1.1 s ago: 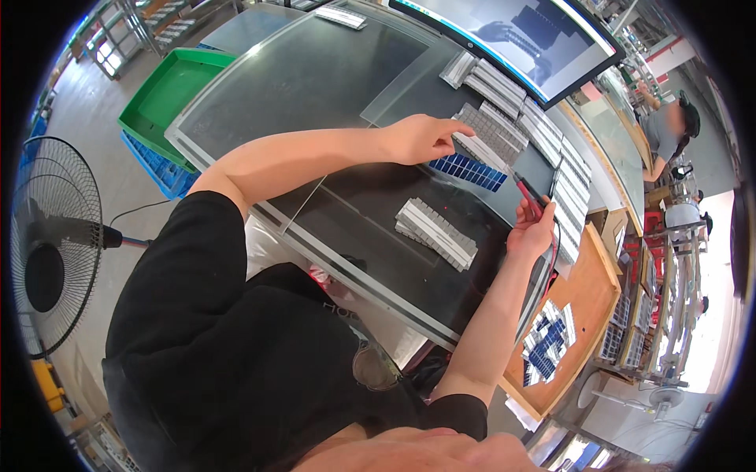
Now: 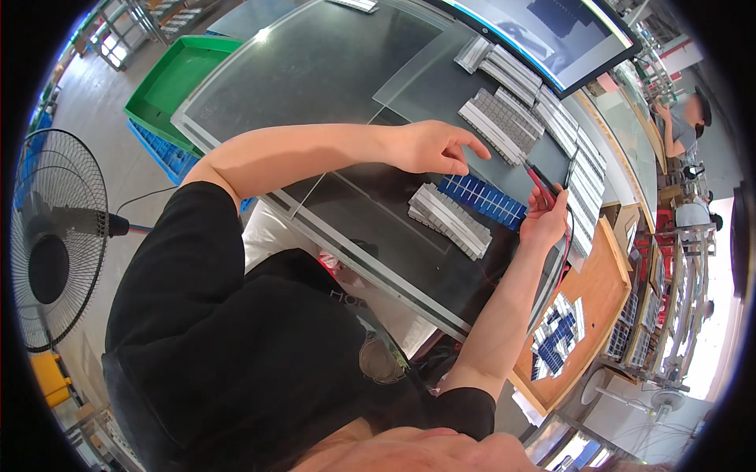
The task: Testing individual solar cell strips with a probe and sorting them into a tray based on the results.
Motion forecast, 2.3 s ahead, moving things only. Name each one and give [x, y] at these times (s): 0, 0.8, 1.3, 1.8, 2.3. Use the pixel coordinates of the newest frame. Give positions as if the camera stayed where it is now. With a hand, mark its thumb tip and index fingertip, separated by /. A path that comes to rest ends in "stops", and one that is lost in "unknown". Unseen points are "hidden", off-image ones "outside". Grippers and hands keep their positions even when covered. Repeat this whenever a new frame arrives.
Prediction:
red and black test probes: hidden [541, 187] [536, 184] [516, 180] [511, 178]
solar cell strip, blue front and silver back: [482, 201] [455, 213] stops
solar cell strip with silver back: [491, 133] [491, 133] [495, 143] [479, 160] [479, 161]
left hand: [464, 172]/[483, 157] [464, 145]/[489, 123] [468, 140]/[492, 126] [456, 157]/[478, 143] [456, 159]/[478, 146]

